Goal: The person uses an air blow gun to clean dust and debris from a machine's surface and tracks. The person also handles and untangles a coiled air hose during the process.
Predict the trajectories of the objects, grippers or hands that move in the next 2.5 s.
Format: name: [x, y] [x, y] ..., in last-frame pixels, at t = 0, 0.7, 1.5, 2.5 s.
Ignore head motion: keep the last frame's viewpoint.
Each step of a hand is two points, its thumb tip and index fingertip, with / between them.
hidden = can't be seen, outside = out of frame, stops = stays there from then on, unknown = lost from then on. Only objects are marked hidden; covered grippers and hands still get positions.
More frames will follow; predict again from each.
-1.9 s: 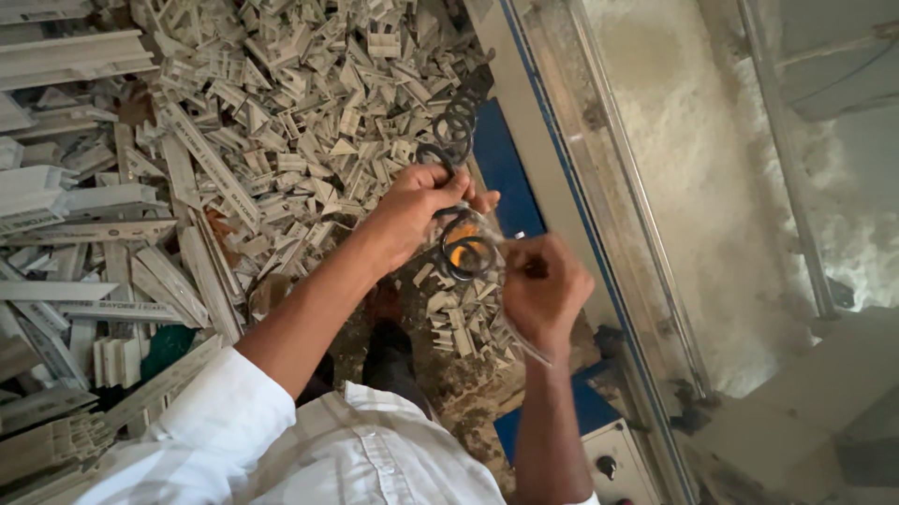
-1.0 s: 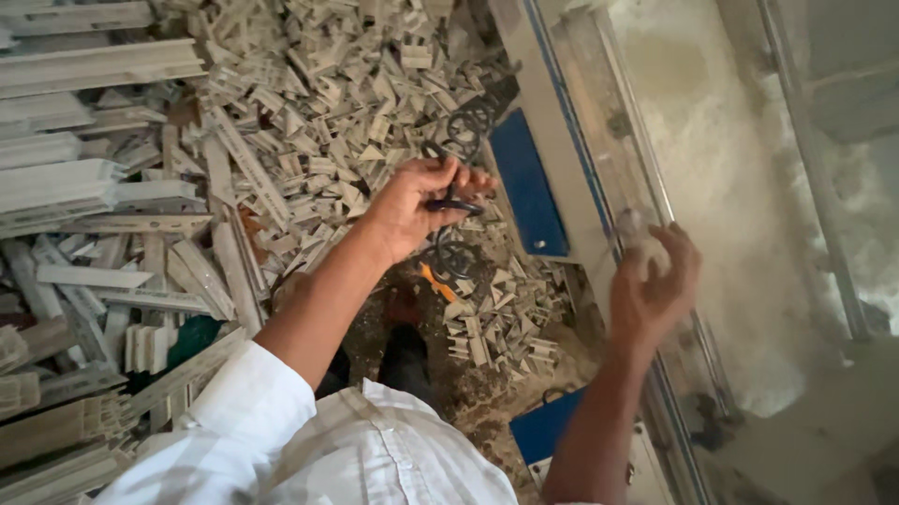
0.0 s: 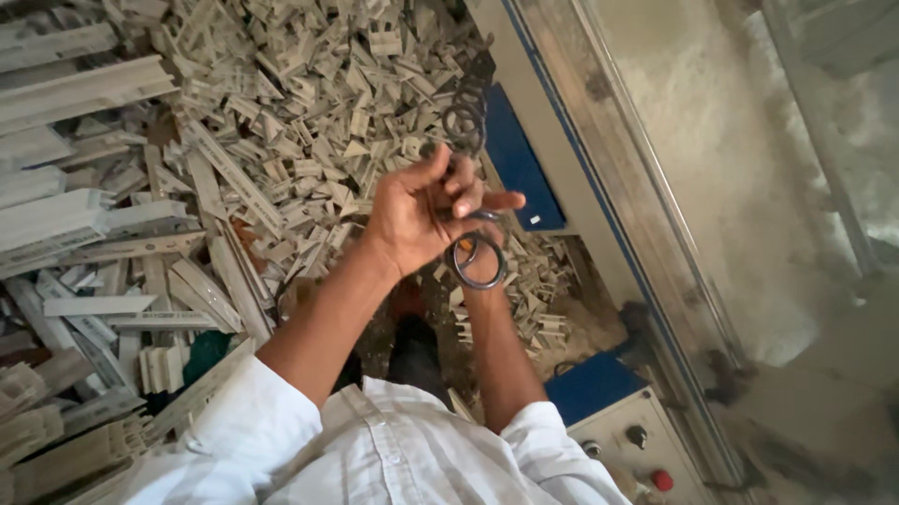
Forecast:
orange air blow gun: [468, 247] [786, 221] [730, 316] [508, 245]
black coiled air hose: [468, 196] [428, 217] [406, 228] [466, 190]
left hand: [428, 144]/[439, 195] [441, 191]/[423, 211] [351, 182]/[367, 193] [557, 265]/[535, 221]
right hand: [460, 208]/[479, 166] [699, 237]/[740, 198] [700, 331]/[710, 304] [492, 267]/[480, 235]

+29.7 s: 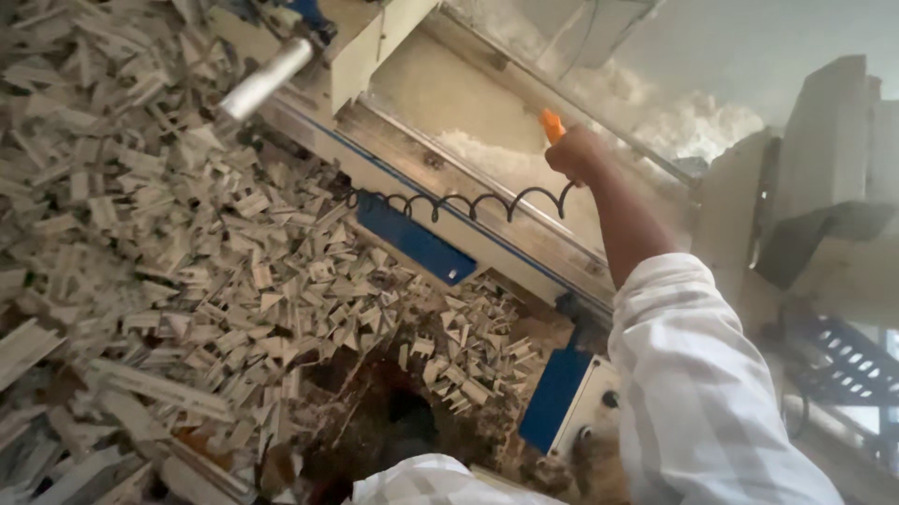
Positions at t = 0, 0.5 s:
orange air blow gun: [555, 129] [504, 141]
black coiled air hose: [471, 208] [441, 216]
right hand: [561, 155]/[567, 159] [508, 169]/[516, 170]

